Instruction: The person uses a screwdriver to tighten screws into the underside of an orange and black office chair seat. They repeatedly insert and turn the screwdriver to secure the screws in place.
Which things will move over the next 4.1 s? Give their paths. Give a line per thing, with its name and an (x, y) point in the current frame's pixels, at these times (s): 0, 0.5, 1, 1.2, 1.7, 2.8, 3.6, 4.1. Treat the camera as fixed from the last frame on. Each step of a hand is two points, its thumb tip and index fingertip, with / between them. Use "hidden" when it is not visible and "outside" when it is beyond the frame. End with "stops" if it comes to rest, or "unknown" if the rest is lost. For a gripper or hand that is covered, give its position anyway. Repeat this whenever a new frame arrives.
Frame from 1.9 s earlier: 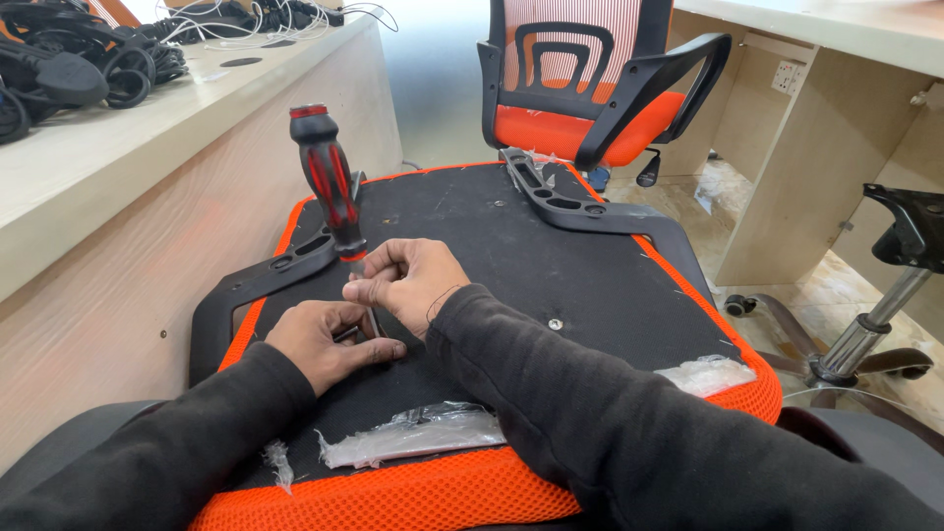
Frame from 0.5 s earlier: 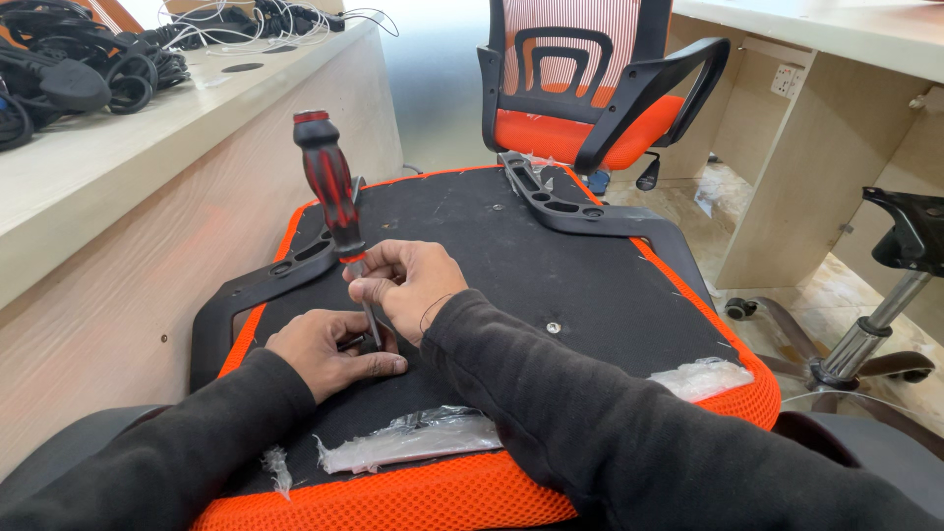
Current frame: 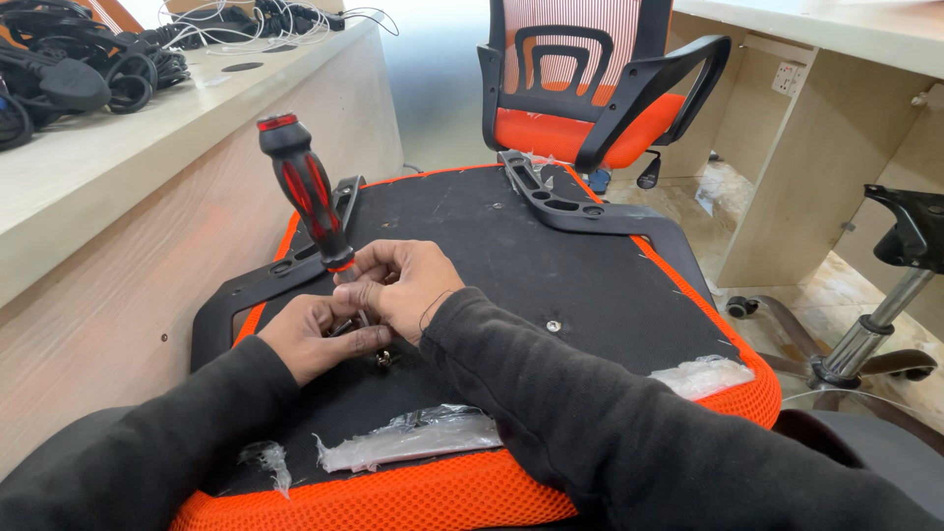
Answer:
left hand: (380, 335)/(391, 328) (381, 343)/(371, 344) (387, 361)/(380, 342) (391, 366)/(387, 346) (393, 368)/(389, 351) (394, 370)/(391, 352) (381, 350)/(392, 343) (390, 356)/(377, 348)
right hand: (345, 288)/(348, 278) (337, 292)/(341, 282) (336, 292)/(338, 296) (340, 290)/(344, 293) (340, 295)/(341, 292) (352, 292)/(347, 286) (350, 282)/(331, 274) (336, 294)/(348, 286)

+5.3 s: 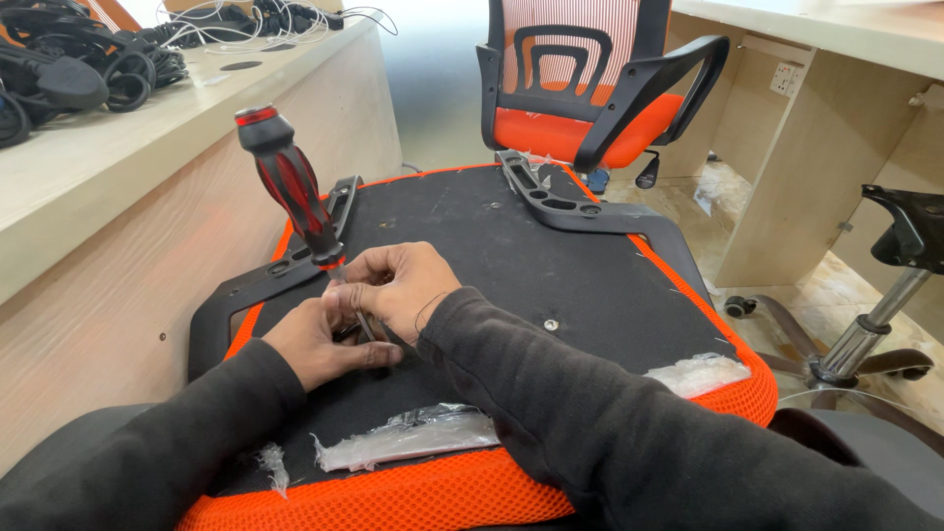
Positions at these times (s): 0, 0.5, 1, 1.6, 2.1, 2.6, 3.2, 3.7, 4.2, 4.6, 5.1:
red and black screwdriver: (314, 230) (319, 226) (329, 222) (317, 229) (327, 220) (334, 221) (336, 222) (310, 221) (303, 256) (388, 281) (396, 317)
left hand: (397, 352)/(393, 329) (392, 359)/(388, 344) (386, 353)/(375, 352) (385, 354)/(384, 344) (382, 350)/(364, 359) (391, 353)/(363, 355) (380, 349)/(391, 342) (387, 342)/(377, 340) (398, 360)/(378, 353) (389, 331)/(373, 336) (336, 253)/(350, 262)
right hand: (330, 295)/(338, 289) (333, 292)/(336, 286) (336, 286)/(341, 285) (332, 293)/(348, 282) (340, 282)/(342, 288) (342, 276)/(337, 285) (355, 286)/(336, 279) (352, 293)/(339, 295) (375, 286)/(357, 288) (448, 282)/(433, 282) (432, 312)/(411, 302)

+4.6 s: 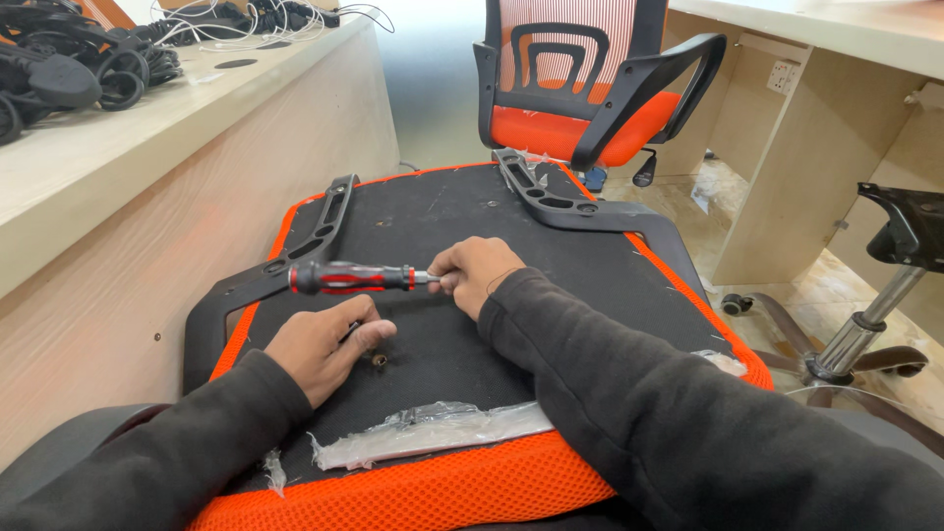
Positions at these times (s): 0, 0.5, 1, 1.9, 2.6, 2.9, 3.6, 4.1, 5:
red and black screwdriver: (386, 277) (395, 312) stops
metal screw: hidden hidden hidden (371, 254) (383, 349) stops
handful of metal screws: (351, 329) hidden hidden (276, 257) hidden hidden hidden hidden hidden
left hand: (387, 328)/(370, 333) (334, 250)/(348, 259) (332, 241)/(341, 260) (312, 252)/(292, 252) (320, 265)/(301, 274) (349, 277)/(316, 295) (352, 286)/(325, 299) stops
right hand: (445, 279)/(430, 280) (430, 310)/(409, 300) (317, 321)/(322, 290) (381, 261)/(370, 250) (379, 334)/(374, 318) (368, 357)/(372, 335) (359, 353)/(384, 340) (360, 361)/(384, 340) (365, 348)/(373, 334)

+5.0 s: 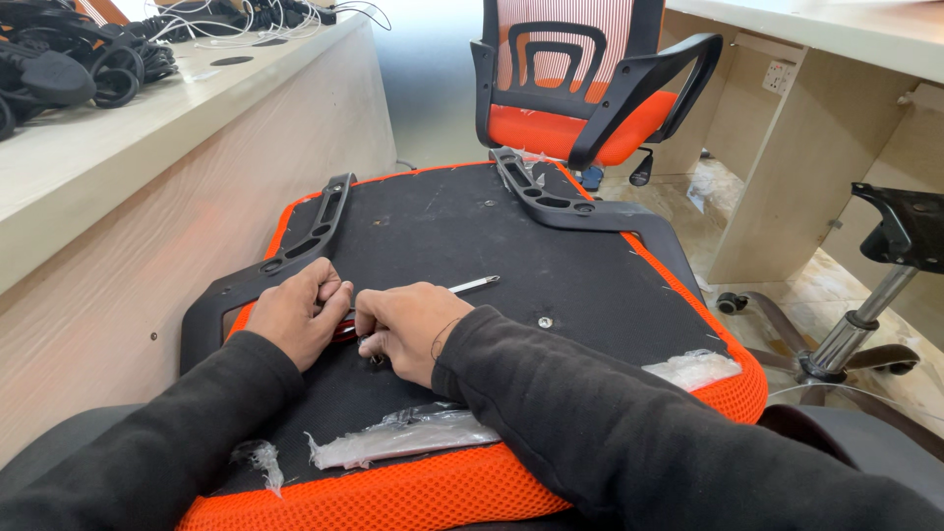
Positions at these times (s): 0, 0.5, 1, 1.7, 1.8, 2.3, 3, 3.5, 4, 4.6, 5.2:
right hand: (361, 349)/(369, 334) (360, 347)/(365, 336) (350, 379)/(376, 334) (349, 359)/(357, 338) (350, 365)/(375, 341) (353, 369)/(388, 341) (348, 364)/(349, 337) (345, 365)/(353, 338) (342, 359)/(366, 344) (351, 369)/(371, 340) (357, 369)/(394, 348)

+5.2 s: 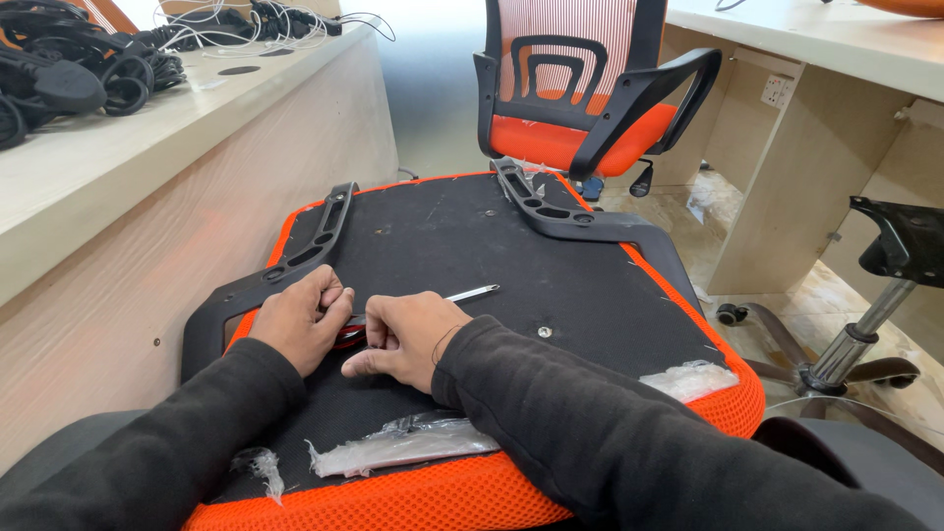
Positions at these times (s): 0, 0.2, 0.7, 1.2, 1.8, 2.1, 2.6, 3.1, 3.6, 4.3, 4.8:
red and black screwdriver: (386, 322) (386, 322) (386, 322) (386, 322) (386, 322) (386, 322) (386, 322) (386, 322) (386, 322) (386, 322) (391, 273)
left hand: (350, 293)/(322, 308) (350, 294)/(322, 307) (350, 294)/(321, 308) (350, 293)/(322, 307) (349, 293)/(323, 307) (349, 293)/(321, 308) (350, 293)/(322, 309) (349, 293)/(322, 306) (348, 294)/(320, 308) (350, 293)/(322, 308) (337, 270)/(321, 303)
right hand: (358, 374)/(395, 353) (347, 361)/(355, 346) (355, 388)/(383, 356) (349, 368)/(366, 354) (349, 376)/(363, 355) (348, 371)/(352, 356) (353, 378)/(387, 357) (349, 374)/(361, 348) (353, 377)/(390, 355) (357, 342)/(389, 334) (427, 282)/(435, 296)

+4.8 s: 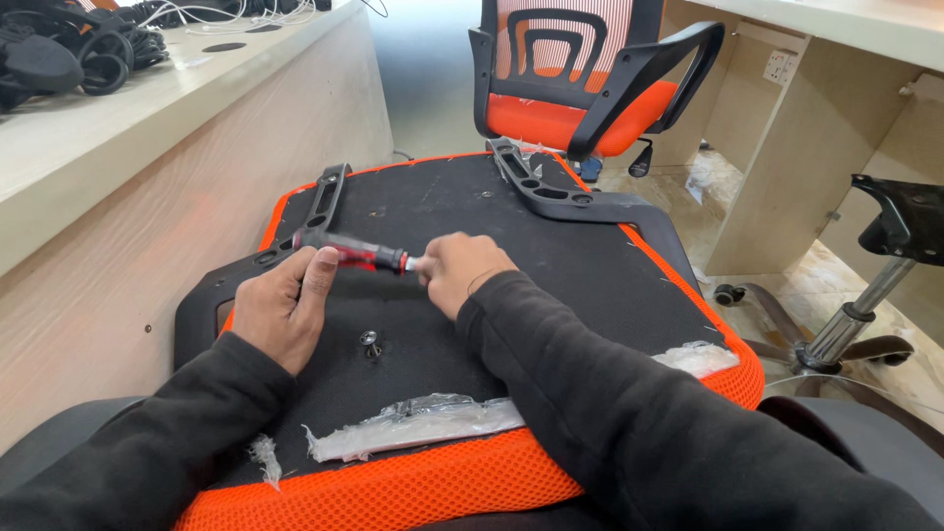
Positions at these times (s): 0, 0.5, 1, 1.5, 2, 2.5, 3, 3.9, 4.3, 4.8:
red and black screwdriver: (386, 258) (379, 203) (356, 202) (306, 213) (332, 210) (312, 210) (317, 208) (301, 216) stops
handful of metal screws: hidden hidden (308, 307) (310, 313) (323, 323) stops
left hand: (330, 255)/(314, 289) (329, 278)/(349, 282) (342, 328)/(357, 305) (363, 340)/(362, 323) (368, 340)/(377, 337) (365, 342)/(366, 342) (372, 340)/(369, 333) (366, 342)/(376, 333) (370, 344)/(375, 336) (366, 347)/(375, 342)
right hand: (424, 267)/(432, 281) (368, 271)/(360, 263) (354, 277)/(349, 272) (342, 291)/(339, 289) (346, 282)/(342, 281) (340, 282)/(343, 279) (338, 280)/(335, 276) (330, 283)/(323, 281) (339, 279)/(325, 283) (332, 287)/(325, 281)

